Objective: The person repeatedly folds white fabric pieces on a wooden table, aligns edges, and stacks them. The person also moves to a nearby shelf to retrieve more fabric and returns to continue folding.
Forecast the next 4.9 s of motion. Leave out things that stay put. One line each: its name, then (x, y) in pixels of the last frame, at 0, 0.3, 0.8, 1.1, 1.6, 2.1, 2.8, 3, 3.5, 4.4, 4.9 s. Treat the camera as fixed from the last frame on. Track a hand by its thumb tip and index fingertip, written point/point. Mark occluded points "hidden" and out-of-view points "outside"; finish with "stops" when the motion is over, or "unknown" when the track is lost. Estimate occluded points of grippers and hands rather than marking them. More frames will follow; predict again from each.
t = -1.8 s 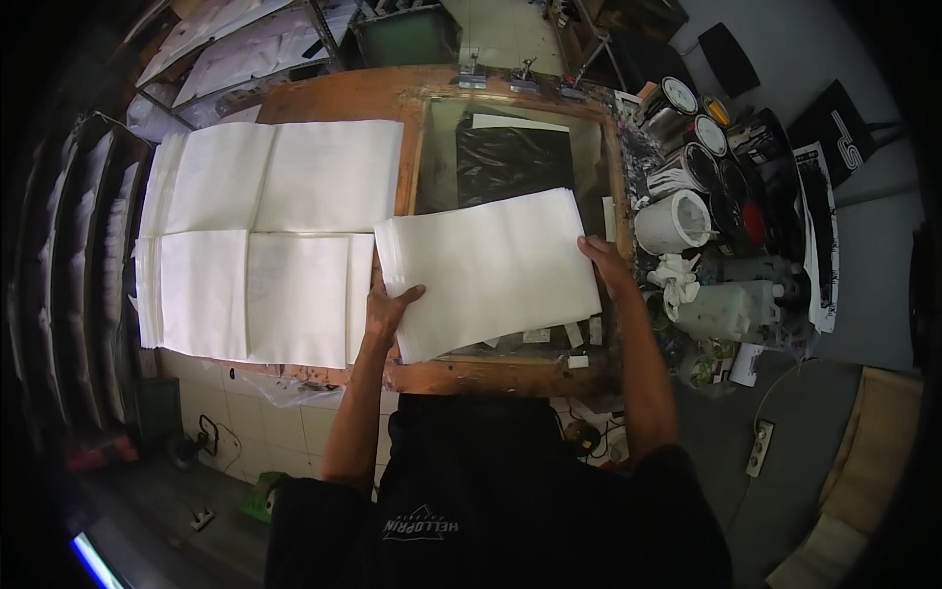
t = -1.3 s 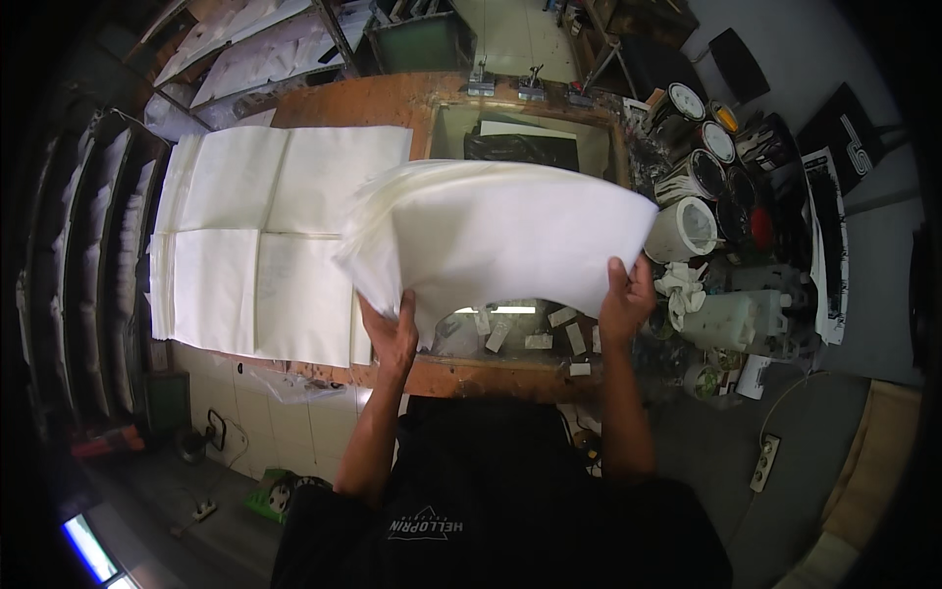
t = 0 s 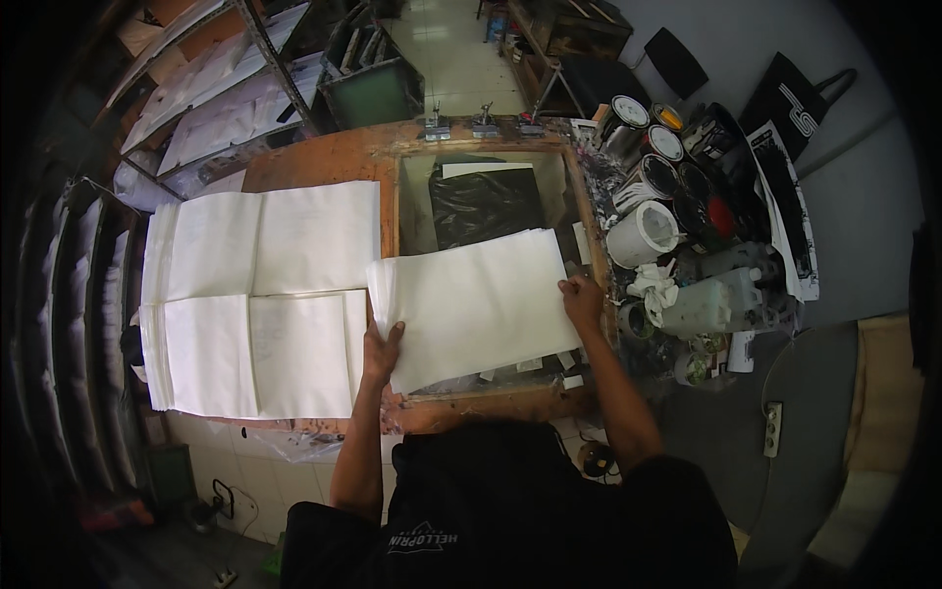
stack of white fabric bags: (477, 306) (462, 308) (461, 321) (453, 333) (466, 315) (467, 309) (471, 276) (470, 264) (473, 301) (491, 277) (473, 308)
single white fabric bag: hidden (595, 258) (551, 192) (474, 299) hidden hidden hidden hidden hidden hidden hidden
left hand: (402, 323)/(383, 304) (397, 328)/(390, 318) (402, 325)/(395, 314) (388, 324)/(392, 313) (416, 341)/(361, 320) (408, 325)/(385, 308) (406, 328)/(385, 306) (402, 311)/(390, 295) (412, 321)/(383, 292) (429, 323)/(414, 298) (426, 312)/(408, 308)
right hand: (563, 282)/(568, 284) (650, 223)/(654, 225) (696, 61)/(679, 75) (565, 240)/(567, 243) (525, 292)/(562, 277) (528, 274)/(543, 268) (540, 300)/(555, 281) (543, 282)/(555, 270) (539, 279)/(547, 271) (557, 293)/(580, 274) (517, 297)/(531, 291)

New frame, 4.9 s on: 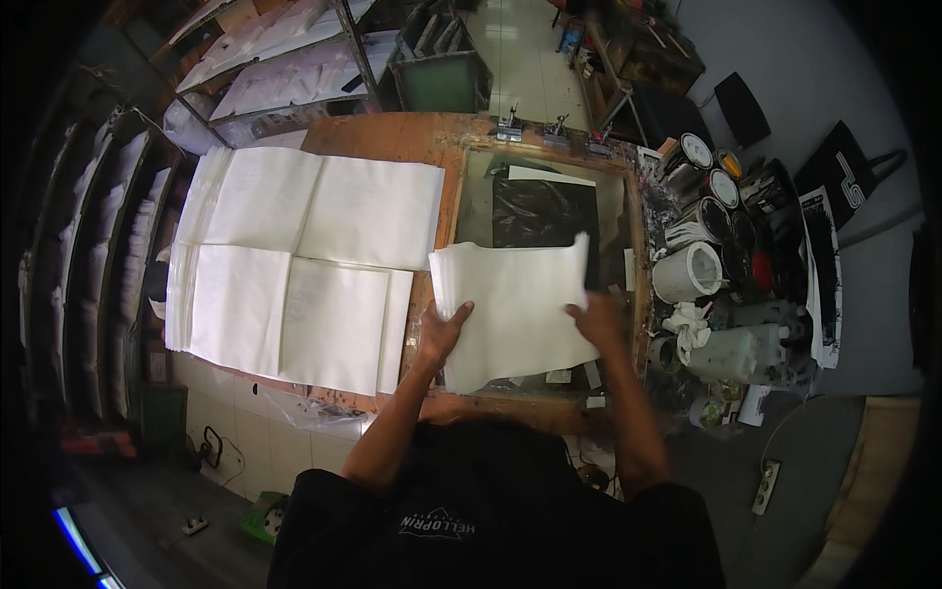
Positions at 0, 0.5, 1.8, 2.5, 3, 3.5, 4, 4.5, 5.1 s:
stack of white fabric bags: (515, 312) (514, 263) (504, 308) (522, 292) (505, 311) (506, 305) (521, 317) (532, 279) (533, 292)
left hand: (470, 306)/(450, 298) (504, 335)/(466, 292) (526, 336)/(484, 277) (500, 331)/(489, 301) (478, 326)/(468, 315) (490, 323)/(479, 309) (461, 327)/(446, 305) (459, 331)/(420, 304) (461, 327)/(435, 298)
right hand: (559, 310)/(573, 307) (520, 319)/(544, 298) (459, 294)/(470, 208) (558, 335)/(589, 300) (527, 317)/(554, 294) (511, 315)/(525, 297) (602, 290)/(593, 293) (622, 317)/(626, 303) (600, 313)/(614, 301)

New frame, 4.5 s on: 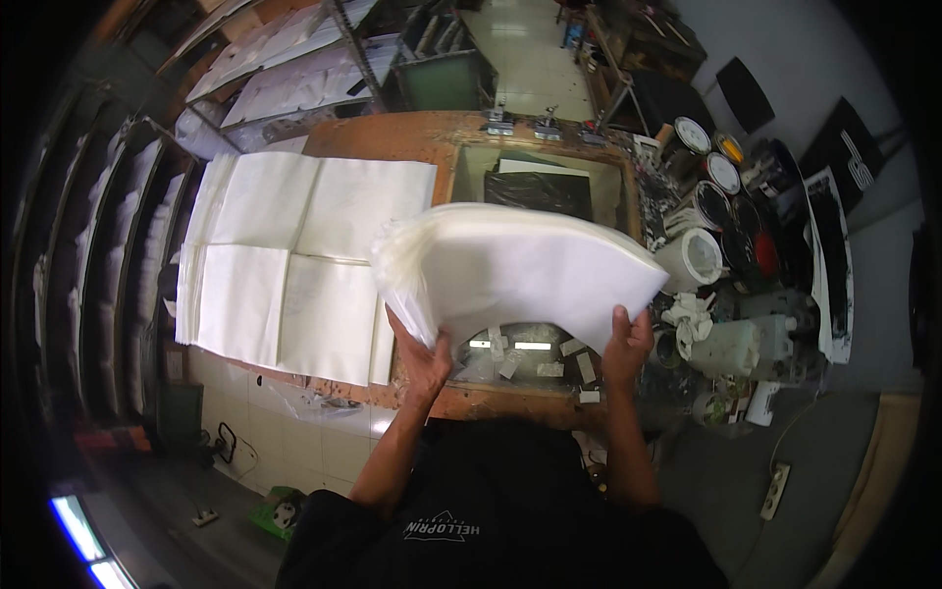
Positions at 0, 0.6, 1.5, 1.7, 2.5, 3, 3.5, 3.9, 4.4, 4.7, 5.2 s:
stack of white fabric bags: (515, 269) (520, 283) (519, 252) (501, 266) (518, 293) (517, 266) (516, 269) (514, 290) stops
left hand: (445, 323)/(407, 298) (450, 320)/(425, 292) (445, 316)/(403, 282) (451, 302)/(416, 269) (445, 304)/(425, 281) (445, 315)/(410, 291) (450, 312)/(424, 283) (441, 299)/(414, 273) (441, 300)/(413, 267) (464, 296)/(426, 266) (485, 275)/(472, 247)
right hand: (610, 306)/(615, 292) (590, 303)/(605, 290) (623, 286)/(625, 273) (597, 282)/(600, 265) (587, 298)/(597, 287) (601, 298)/(607, 282) (593, 300)/(608, 287) (581, 297)/(586, 295) stops

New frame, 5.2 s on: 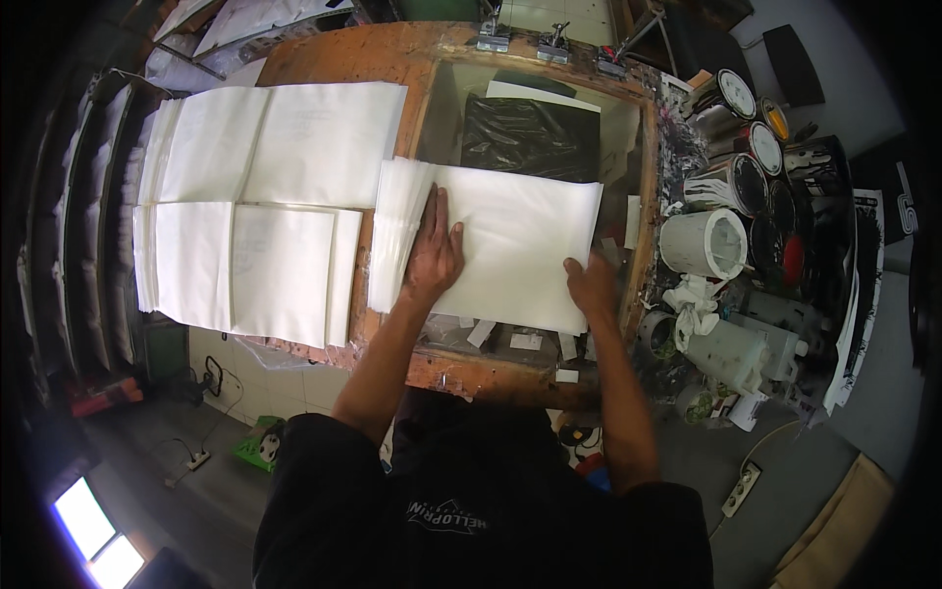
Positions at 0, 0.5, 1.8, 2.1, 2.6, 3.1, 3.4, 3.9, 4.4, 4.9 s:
stack of white fabric bags: (493, 246) (464, 262) (144, 475) (128, 467) (102, 389) (109, 323) (116, 307) (122, 308) (113, 322) (101, 326)
left hand: (459, 222)/(446, 188) (416, 262)/(371, 231) (227, 428)/(226, 424) (230, 428)/(231, 431) (169, 377)/(172, 382) (137, 318)/(140, 322) (121, 315)/(123, 318) (122, 323)/(123, 327) (127, 320)/(128, 324) (135, 314)/(129, 314)
right hand: (568, 260)/(576, 257) (573, 262)/(583, 254) (173, 406)/(172, 386) (189, 384)/(189, 373) (155, 312)/(156, 304) (132, 270)/(134, 265) (119, 268)/(120, 265) (120, 267)/(120, 262) (129, 294)/(127, 291) (130, 305)/(129, 301)

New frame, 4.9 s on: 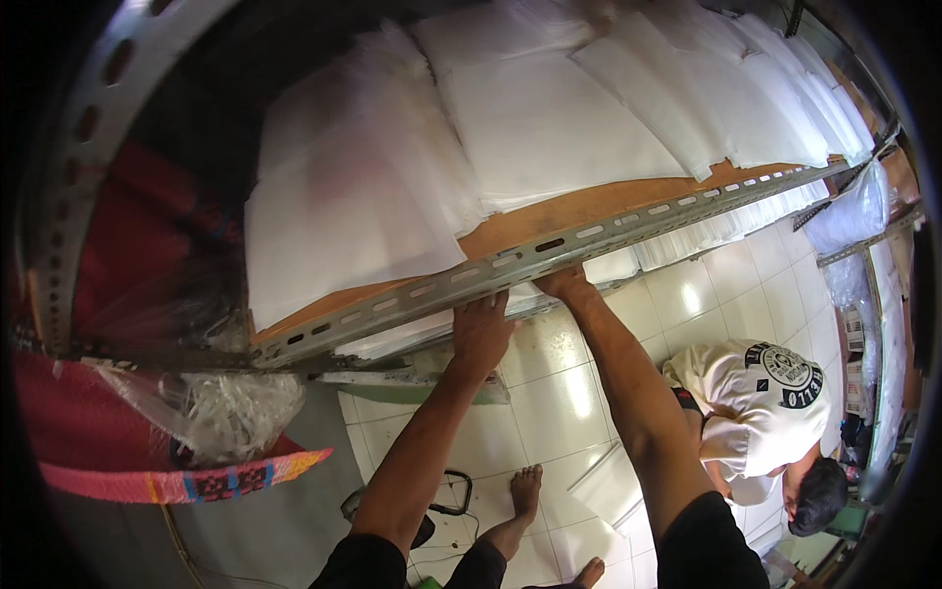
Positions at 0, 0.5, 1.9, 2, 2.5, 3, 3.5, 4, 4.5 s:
left hand: (523, 323)/(508, 280) (459, 475)/(438, 446) unknown
right hand: (527, 259)/(529, 242) (591, 417)/(607, 388) unknown

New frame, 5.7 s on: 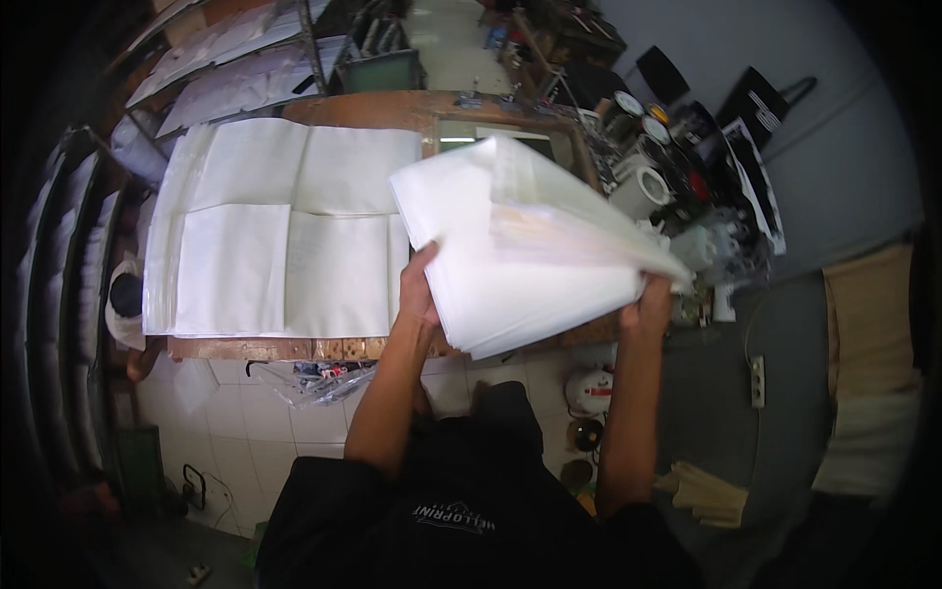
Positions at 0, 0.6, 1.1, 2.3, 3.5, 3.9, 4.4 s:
stack of white fabric bags: (523, 247) (504, 267) (520, 209) (478, 259) (500, 208) (497, 213) (515, 224)
left hand: (435, 244)/(455, 234) (452, 269)/(421, 256) (478, 258)/(405, 220) (458, 262)/(438, 256) (508, 249)/(452, 202) (510, 247)/(458, 210) (484, 242)/(456, 194)
right hand: (646, 254)/(640, 241) (576, 237)/(562, 252) (583, 215)/(584, 208) (518, 263)/(529, 243) (533, 215)/(502, 152) (511, 208)/(521, 142) (505, 185)/(491, 181)

